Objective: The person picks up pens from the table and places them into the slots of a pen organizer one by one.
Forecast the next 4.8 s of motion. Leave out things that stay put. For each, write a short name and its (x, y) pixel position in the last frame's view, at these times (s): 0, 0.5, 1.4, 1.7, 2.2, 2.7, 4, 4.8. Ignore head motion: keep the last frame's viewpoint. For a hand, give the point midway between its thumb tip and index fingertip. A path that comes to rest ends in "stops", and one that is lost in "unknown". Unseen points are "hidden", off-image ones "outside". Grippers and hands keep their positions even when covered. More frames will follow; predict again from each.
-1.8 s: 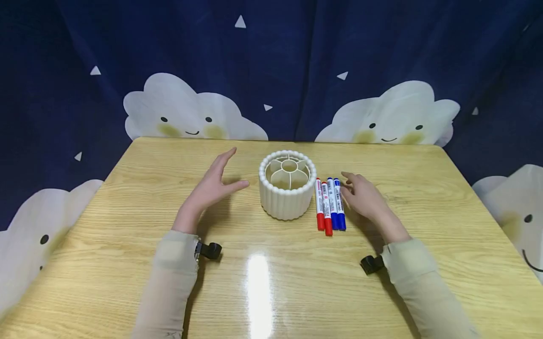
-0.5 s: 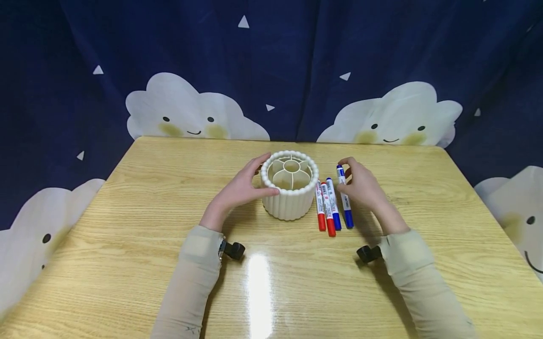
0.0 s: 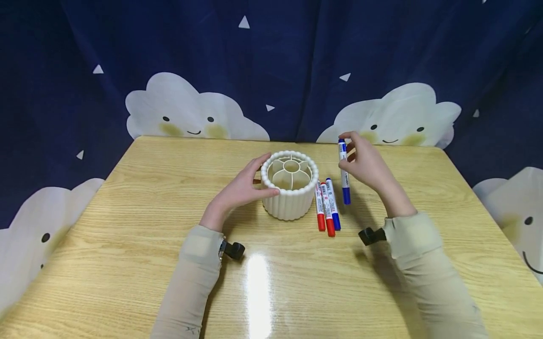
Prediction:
blue-capped marker: (344, 171) (335, 149) (310, 123) (303, 134) (300, 150) (298, 160) (296, 157) (296, 157)
right hand: (343, 148) (339, 125) (318, 102) (309, 115) (306, 134) (302, 149) (330, 176) (331, 179)

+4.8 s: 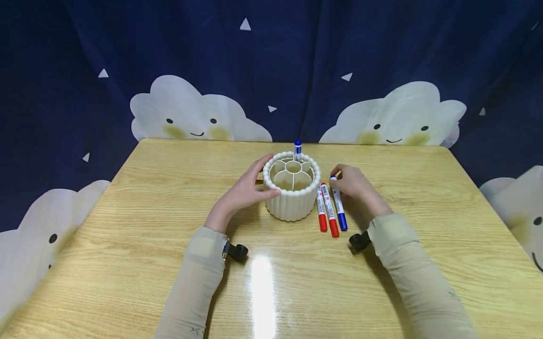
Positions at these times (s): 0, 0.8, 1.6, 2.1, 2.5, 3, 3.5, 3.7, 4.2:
blue-capped marker: (339, 203) (346, 184) (336, 147) (322, 129) (309, 126) (301, 129) (292, 142) (290, 151) (289, 158)
right hand: (333, 179) (345, 155) (341, 115) (331, 99) (320, 99) (308, 102) (296, 121) (292, 130) (289, 145)

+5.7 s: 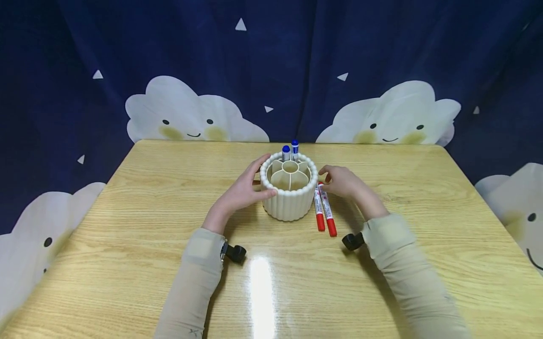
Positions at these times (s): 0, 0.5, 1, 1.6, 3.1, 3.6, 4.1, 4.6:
red-capped marker: (327, 209) (326, 209) (329, 208) (333, 186) (311, 150) (306, 167) stops
right hand: (322, 181) (320, 188) (325, 184) (331, 161) (314, 130) (307, 149) (306, 157) (323, 158)

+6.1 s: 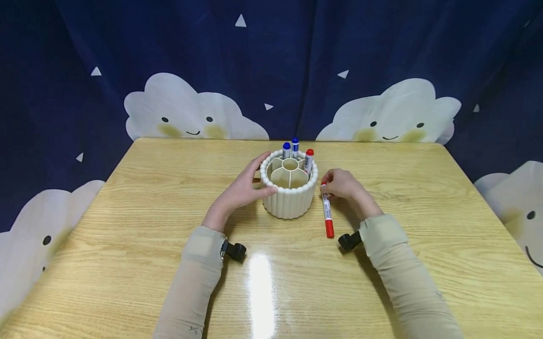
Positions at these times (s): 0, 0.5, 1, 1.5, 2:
red-capped marker: (327, 210) (329, 210) (332, 200) (328, 182) (324, 156)
right hand: (325, 188) (331, 184) (337, 173) (338, 153) (342, 130)

